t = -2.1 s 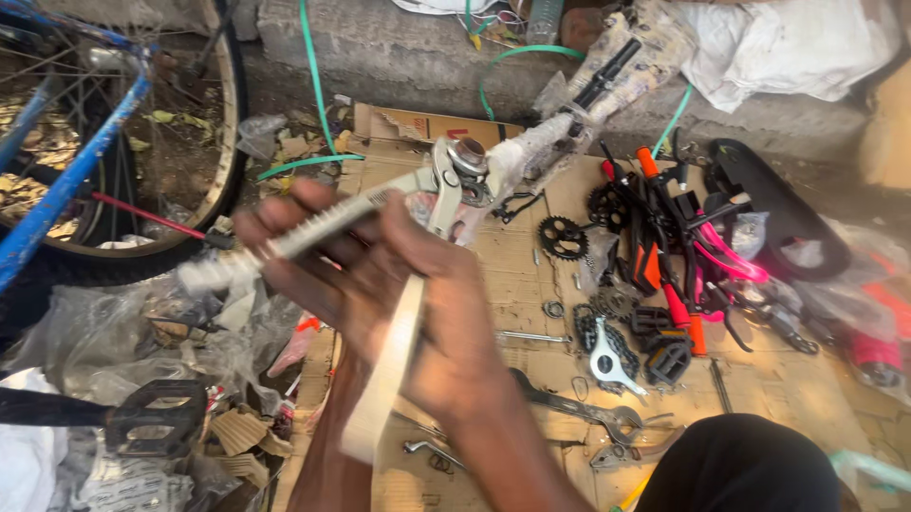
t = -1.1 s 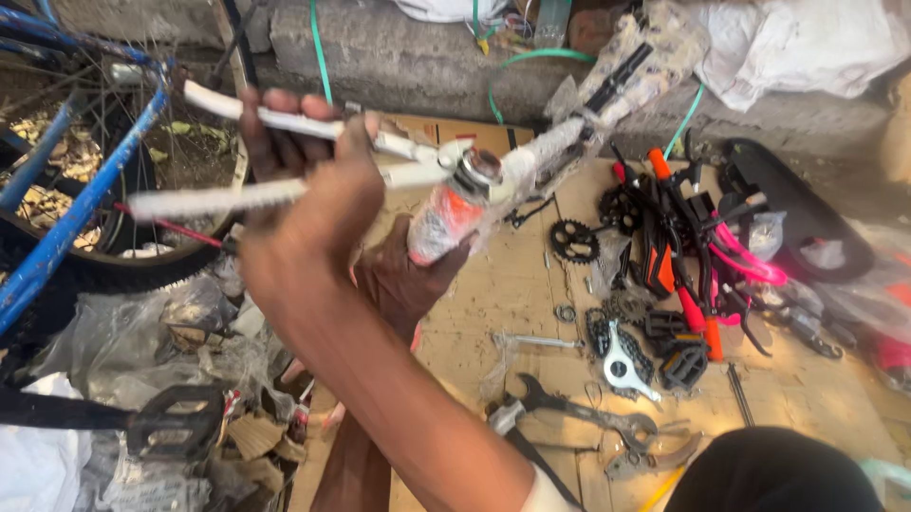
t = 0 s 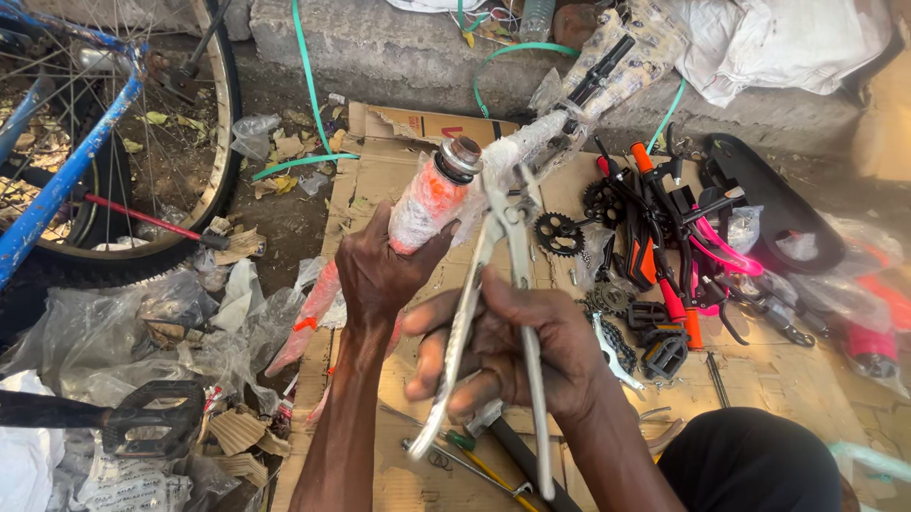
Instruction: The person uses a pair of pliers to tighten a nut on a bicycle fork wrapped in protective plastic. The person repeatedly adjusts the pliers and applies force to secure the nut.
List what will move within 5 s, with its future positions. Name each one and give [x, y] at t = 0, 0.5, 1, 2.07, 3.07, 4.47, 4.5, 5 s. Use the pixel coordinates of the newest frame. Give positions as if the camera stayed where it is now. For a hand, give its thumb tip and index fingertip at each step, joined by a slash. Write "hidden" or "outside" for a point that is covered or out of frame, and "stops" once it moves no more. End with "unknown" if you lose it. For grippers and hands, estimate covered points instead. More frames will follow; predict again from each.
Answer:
silver slip-joint pliers: [498, 292] [497, 443] [515, 278] [349, 196] [495, 136] [534, 167] [550, 183] [531, 278]
left hand: [450, 232]/[405, 231] [450, 230]/[406, 226] [449, 231]/[410, 225] [302, 203]/[260, 154] [453, 236]/[411, 229] stops
right hand: [491, 274]/[417, 328] [479, 437]/[466, 437] [549, 321]/[479, 290] [350, 175]/[285, 143] [465, 199]/[450, 137] [504, 195]/[506, 186] [516, 202]/[514, 199] [558, 263]/[482, 268]

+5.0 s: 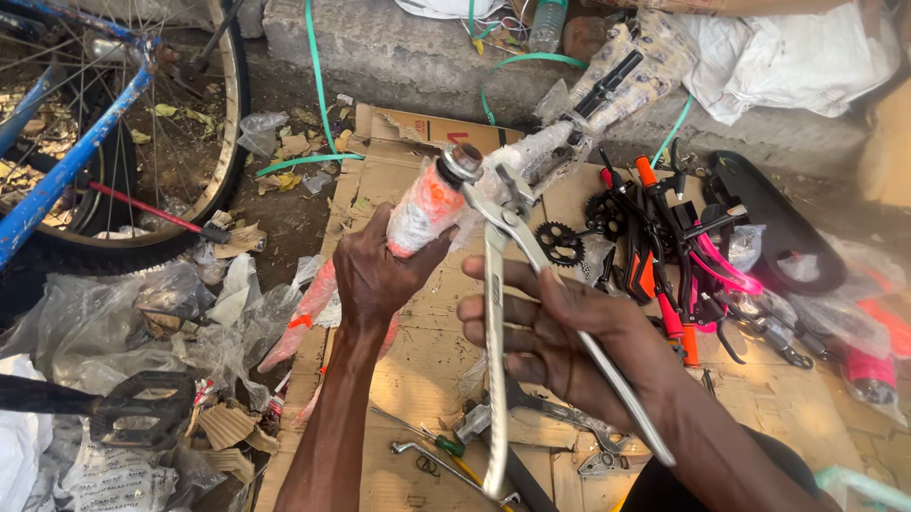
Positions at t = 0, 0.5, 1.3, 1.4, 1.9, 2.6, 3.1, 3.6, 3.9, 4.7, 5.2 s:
silver slip-joint pliers: [524, 284] [510, 263] [408, 264] [468, 266] [393, 262] [493, 266] [489, 269] [366, 252] [458, 271] [484, 264] [362, 243]
plastic-wrapped orange bicycle fork and frame: [426, 212] [425, 212] [416, 200] [415, 208] [428, 207] [421, 209] [422, 211] [439, 213] [415, 209] [419, 210] [448, 216]
left hand: [449, 235]/[409, 230] [442, 236]/[405, 227] [403, 209]/[379, 192] [415, 208]/[397, 191] [417, 230]/[384, 226] [442, 234]/[399, 229] [444, 240]/[399, 232] [421, 237]/[379, 246] [438, 233]/[398, 231] [438, 232]/[399, 222] [410, 233]/[371, 233]
right hand: [551, 271]/[476, 273] [526, 233]/[453, 242] [424, 217]/[372, 216] [472, 220]/[413, 238] [417, 203]/[362, 204] [469, 212]/[443, 254] [477, 214]/[444, 246] [400, 196]/[352, 204] [457, 219]/[418, 245] [474, 219]/[443, 246] [396, 182]/[344, 200]

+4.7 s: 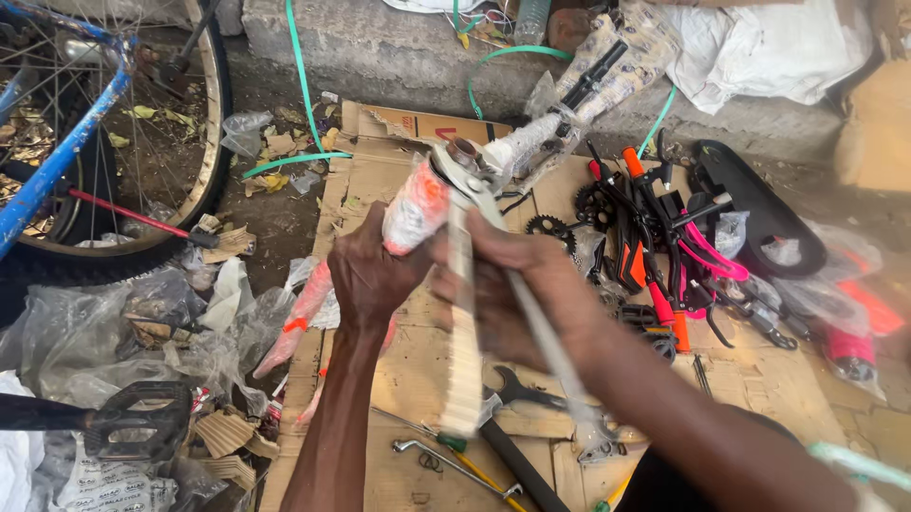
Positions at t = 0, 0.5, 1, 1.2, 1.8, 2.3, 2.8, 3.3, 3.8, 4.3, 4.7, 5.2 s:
silver slip-joint pliers: [487, 263] [365, 247] [497, 272] [363, 228] [510, 268] [451, 281] [593, 204] [500, 148] [498, 149] [486, 144] [496, 150] [483, 146]
plastic-wrapped orange bicycle fork and frame: [416, 209] [444, 215] [420, 212] [445, 215] [420, 212] [414, 211] [427, 212] stops
left hand: [435, 231]/[396, 222] [406, 232]/[367, 234] [435, 234]/[391, 228] [393, 233]/[353, 240] [443, 235]/[396, 233] [400, 222]/[366, 217] [448, 236]/[400, 229] stops
right hand: [475, 218]/[445, 246] [397, 184]/[345, 204] [475, 213]/[444, 256] [400, 190]/[343, 197] [484, 216]/[461, 268] [457, 220]/[405, 258] [528, 228]/[534, 212] [454, 189]/[452, 151] [465, 196]/[443, 146] [463, 188]/[479, 170] [460, 192]/[465, 164] [456, 194]/[457, 159]

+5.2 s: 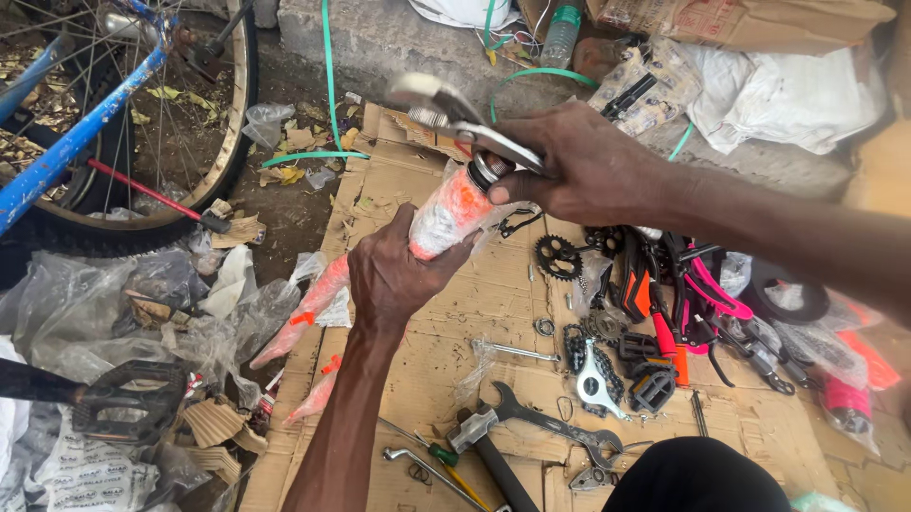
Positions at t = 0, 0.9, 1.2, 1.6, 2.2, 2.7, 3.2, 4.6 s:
silver slip-joint pliers: [520, 156] [591, 301] [606, 260] [556, 267] [553, 262] [550, 263] [545, 267] [450, 352]
right hand: [489, 201]/[491, 167] [595, 352]/[568, 340] [661, 307]/[592, 288] [606, 291]/[540, 289] [602, 277]/[526, 282] [600, 278]/[527, 281] [553, 263]/[475, 294] [430, 366]/[439, 337]

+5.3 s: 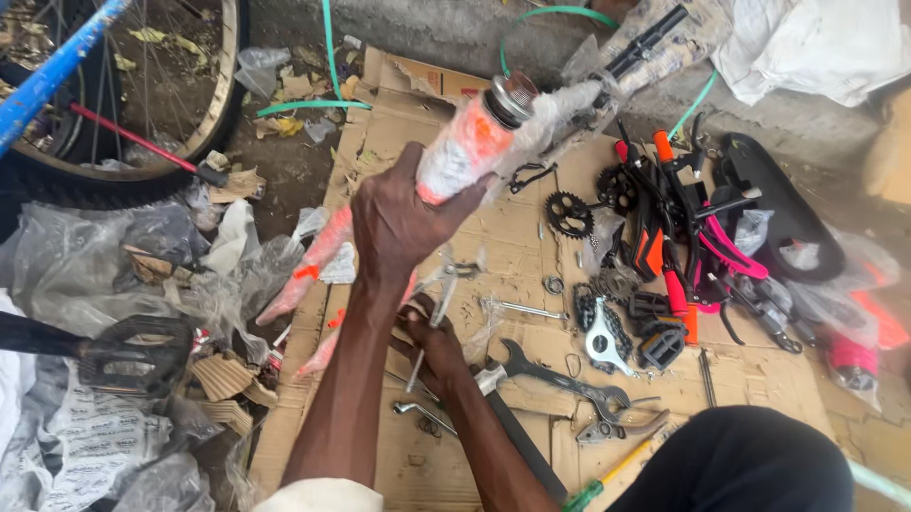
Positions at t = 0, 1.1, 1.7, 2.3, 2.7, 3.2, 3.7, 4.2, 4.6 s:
silver slip-joint pliers: [438, 302] [581, 223] [576, 214] [486, 227] [565, 216] [513, 230] [565, 226] [566, 225] [570, 215]
right hand: [397, 297]/[398, 274] [625, 254]/[551, 235] [615, 245]/[536, 230] [485, 241]/[430, 209] [585, 239]/[514, 223] [520, 257]/[449, 211] [592, 255]/[512, 246] [588, 245]/[510, 239] [585, 226]/[541, 246]

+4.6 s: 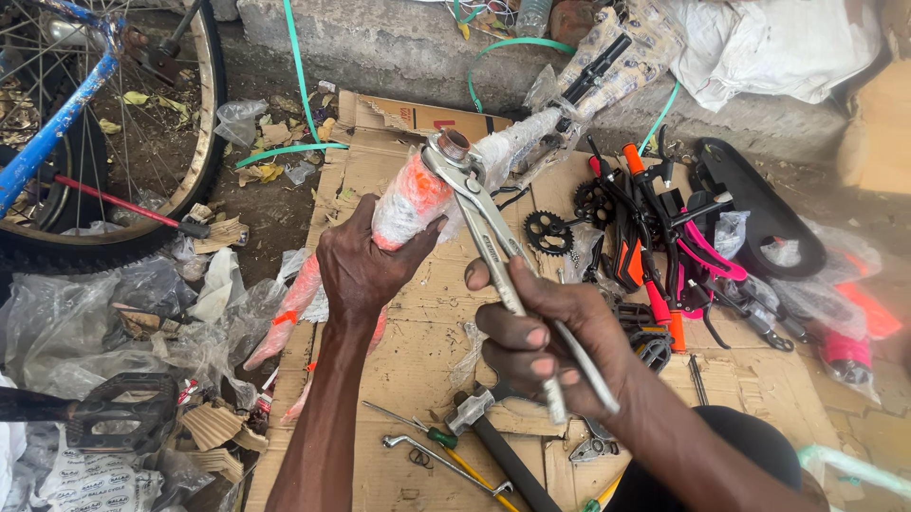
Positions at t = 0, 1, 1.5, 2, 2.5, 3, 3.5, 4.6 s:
silver slip-joint pliers: [501, 256] [499, 275] [496, 260] [346, 240] [444, 248] [480, 243] [325, 197] [483, 252]
plastic-wrapped orange bicycle fork and frame: [411, 202] [409, 201] [409, 202] [423, 206] [387, 188] [398, 194] [411, 210] [405, 196]
silver headset nut: [450, 146] [448, 146] [450, 147] [442, 145] [425, 131] [436, 135] [445, 147] [440, 140]
left hand: [436, 225]/[388, 226] [435, 225]/[389, 227] [435, 226]/[389, 226] [405, 229]/[360, 231] [413, 216]/[371, 219] [427, 217]/[383, 221] [389, 240]/[346, 241] [431, 219]/[384, 221]
right hand: [517, 265]/[476, 287] [512, 284]/[432, 311] [500, 270]/[445, 313] [325, 208]/[270, 227] [436, 243]/[380, 273] [490, 242]/[459, 307] [318, 161]/[238, 168] [487, 248]/[433, 319]

